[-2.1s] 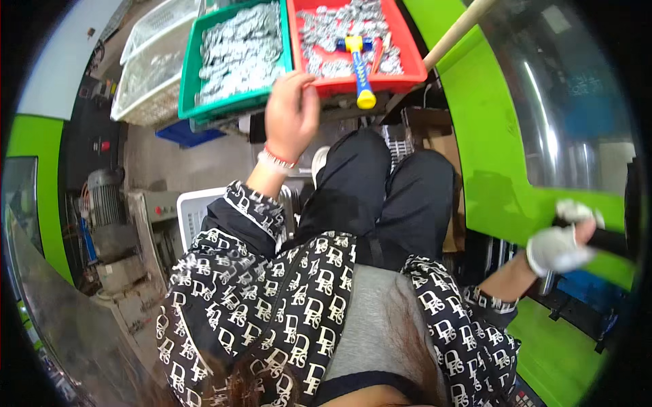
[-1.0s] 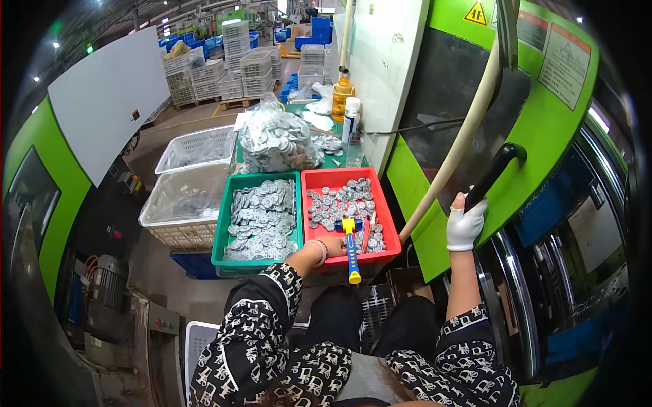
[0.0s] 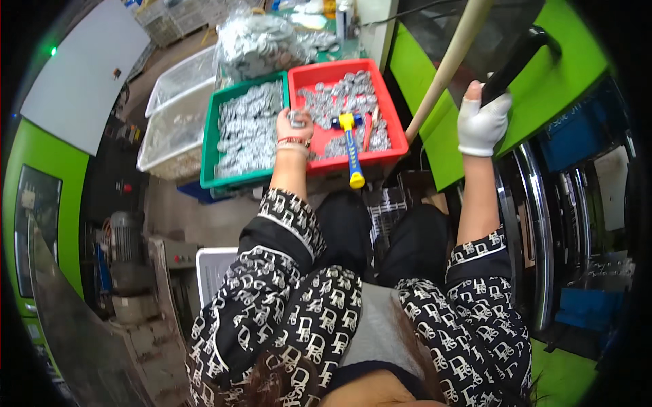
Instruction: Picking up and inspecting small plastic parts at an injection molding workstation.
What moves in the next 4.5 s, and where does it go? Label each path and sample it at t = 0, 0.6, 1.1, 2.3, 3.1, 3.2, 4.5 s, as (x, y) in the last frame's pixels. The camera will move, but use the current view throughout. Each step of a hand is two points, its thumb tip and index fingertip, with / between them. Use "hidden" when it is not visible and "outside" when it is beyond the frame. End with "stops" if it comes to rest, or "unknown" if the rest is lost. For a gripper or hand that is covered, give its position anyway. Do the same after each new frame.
green sliding machine door with window and black handle: (479, 41) (505, 11) stops
handful of small gray discs: (298, 120) (375, 198) (408, 218) (369, 231) (372, 232) (372, 233) (476, 200)
small gray perforated disc: hidden (385, 185) (426, 191) (610, 136) (614, 132) (614, 132) hidden
left hand: (290, 108)/(294, 109) (378, 164)/(398, 181) (421, 192)/(427, 202) (374, 208)/(380, 218) (379, 213)/(383, 221) (378, 213)/(382, 222) (479, 138)/(499, 185)
right hand: (471, 84)/(491, 82) (397, 194)/(395, 174) (435, 191)/(432, 182) (609, 137)/(613, 134) (614, 132)/(615, 130) (614, 131)/(616, 130) (490, 202)/(492, 179)

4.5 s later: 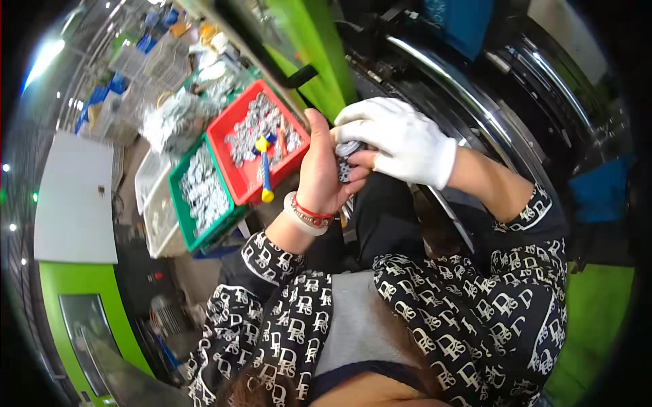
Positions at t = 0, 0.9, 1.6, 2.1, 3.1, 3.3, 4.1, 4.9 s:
handful of small gray discs: (343, 168) (347, 187) (313, 225) (312, 225) (355, 189) (354, 188) hidden hidden
small gray perforated disc: (347, 148) (380, 111) outside outside hidden hidden hidden hidden
small gray perforated disc: hidden hidden hidden hidden (363, 173) (356, 159) (514, 25) (516, 18)
left hand: (307, 114)/(367, 136) (334, 153)/(360, 162) (309, 212)/(318, 202) (308, 211)/(317, 201) (346, 164)/(372, 173) (343, 151)/(376, 163) (310, 109)/(304, 111) (309, 109)/(310, 110)
right hand: (361, 161)/(346, 139) (396, 105)/(387, 88) outside outside (397, 128)/(398, 111) (372, 166)/(365, 145) (515, 26)/(515, 22) (517, 16)/(515, 12)

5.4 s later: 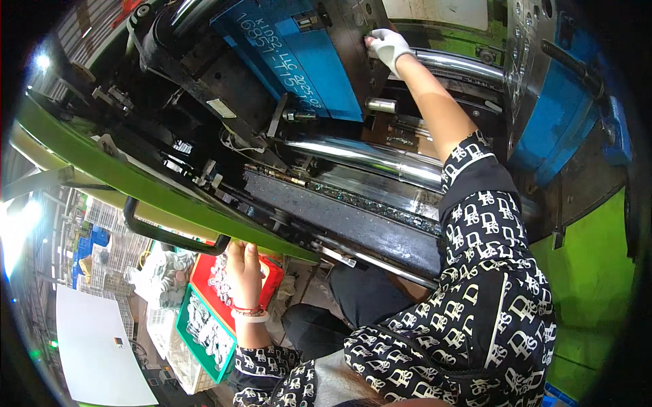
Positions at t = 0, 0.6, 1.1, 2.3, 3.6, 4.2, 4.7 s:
small gray perforated disc: hidden hidden hidden hidden (262, 234) outside outside
left hand: (250, 243)/(252, 241) (255, 240)/(257, 241) (216, 292)/(221, 296) (254, 297)/(248, 298) (252, 241)/(275, 230) (244, 246)/(228, 245) (244, 250)/(222, 240)
right hand: (363, 40)/(369, 34) (368, 55)/(370, 44) (422, 45)/(419, 39) (354, 80)/(349, 77) (268, 244)/(254, 225) outside outside

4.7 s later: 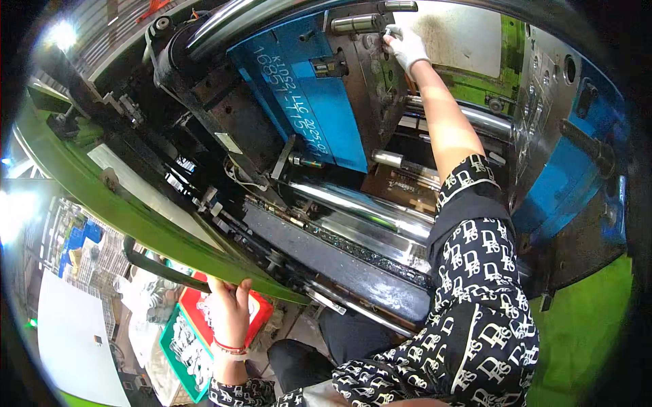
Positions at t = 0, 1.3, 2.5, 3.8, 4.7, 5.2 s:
small gray perforated disc: hidden (253, 306) (272, 281) (404, 60) hidden hidden
left hand: (244, 283)/(224, 270) (210, 286)/(244, 262) (261, 280)/(290, 279) (240, 291)/(233, 286) (233, 291)/(240, 294) (217, 290)/(253, 285)
right hand: (383, 38)/(385, 29) (268, 320)/(247, 296) (280, 293)/(265, 273) (403, 63)/(404, 53) (409, 62)/(410, 48) (281, 317)/(260, 313)

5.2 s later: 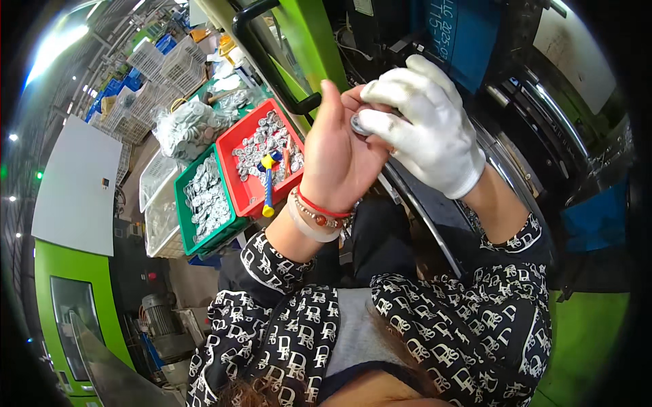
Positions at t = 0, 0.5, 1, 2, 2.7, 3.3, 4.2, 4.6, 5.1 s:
small gray perforated disc: (361, 124) (381, 126) (545, 53) (535, 54) hidden hidden hidden hidden hidden
left hand: (324, 84)/(374, 90) (359, 124)/(385, 129) (309, 114)/(289, 106) (308, 122)/(288, 97) (327, 122)/(298, 98) (221, 220)/(222, 216) (217, 215)/(215, 210) (210, 209)/(210, 207) (284, 195)/(293, 191)
right hand: (382, 138)/(373, 116) (391, 145)/(394, 114) (542, 56)/(545, 50) (533, 54)/(537, 49) (534, 59)/(537, 53) (560, 106)/(554, 89) (532, 97)/(524, 84) (492, 117)/(482, 103) (301, 196)/(312, 194)

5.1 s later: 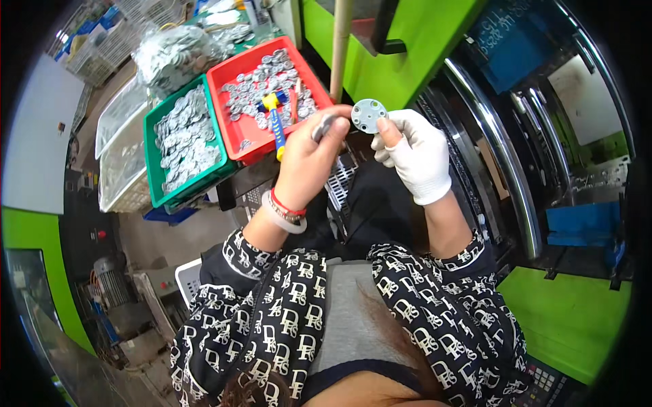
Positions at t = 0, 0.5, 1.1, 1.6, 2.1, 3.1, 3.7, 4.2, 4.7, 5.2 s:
larger gray disc with holes: (369, 116) (412, 117) (531, 80) (531, 75) (534, 73) hidden hidden hidden hidden hidden
larger gray disc with holes: (323, 127) (378, 121) (317, 175) (313, 178) (317, 178) (451, 133) (463, 119) (477, 127) (574, 89) (549, 73)
left hand: (351, 121)/(353, 120) (391, 120)/(400, 139) (316, 160)/(331, 160) (311, 163)/(324, 163) (316, 163)/(329, 163) (446, 142)/(452, 81) (453, 116)/(456, 131) (467, 109)/(468, 119) (384, 14)/outside outside
right hand: (376, 127)/(376, 129) (414, 137)/(418, 102) (528, 80)/(533, 77) (527, 75)/(535, 73) (531, 74)/(536, 73) (471, 137)/(471, 118) (500, 134)/(483, 96) (499, 152)/(474, 106) (574, 93)/(572, 85) (545, 74)/(547, 73)

